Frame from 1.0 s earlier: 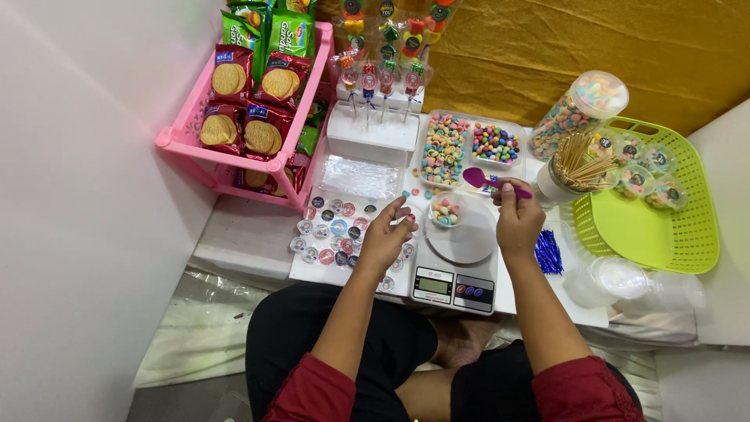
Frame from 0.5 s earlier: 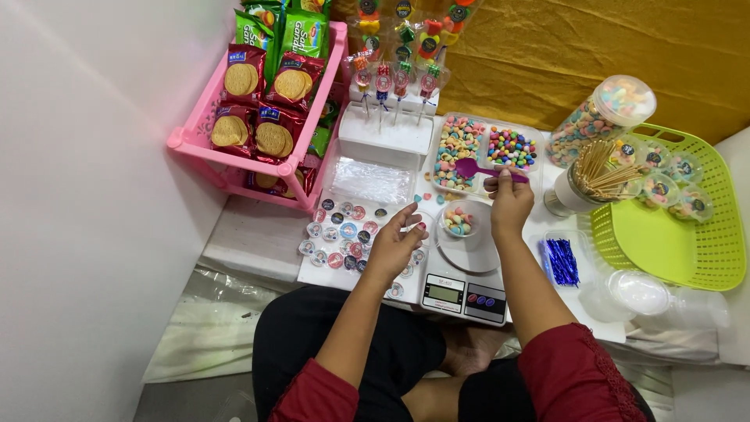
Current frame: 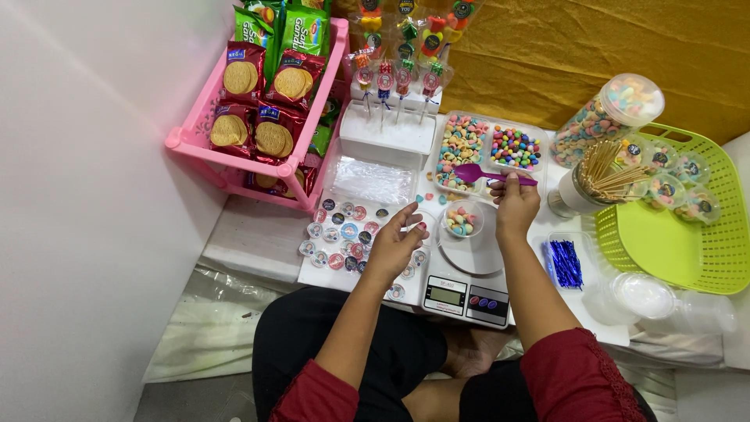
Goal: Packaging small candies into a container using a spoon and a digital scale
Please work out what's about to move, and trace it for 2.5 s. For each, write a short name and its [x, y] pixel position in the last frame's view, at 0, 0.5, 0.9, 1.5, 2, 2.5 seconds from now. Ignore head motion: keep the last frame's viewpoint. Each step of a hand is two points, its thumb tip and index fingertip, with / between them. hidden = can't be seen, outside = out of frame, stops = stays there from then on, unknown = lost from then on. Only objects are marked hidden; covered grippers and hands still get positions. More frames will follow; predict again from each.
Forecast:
purple plastic spoon: [490, 176] [488, 175] [506, 186] [492, 225] [501, 188] [490, 182]
right hand: [512, 176]/[503, 173] [514, 180]/[506, 175] [537, 194]/[528, 187] [513, 226]/[501, 226] [518, 186]/[510, 184] [512, 184]/[505, 180]

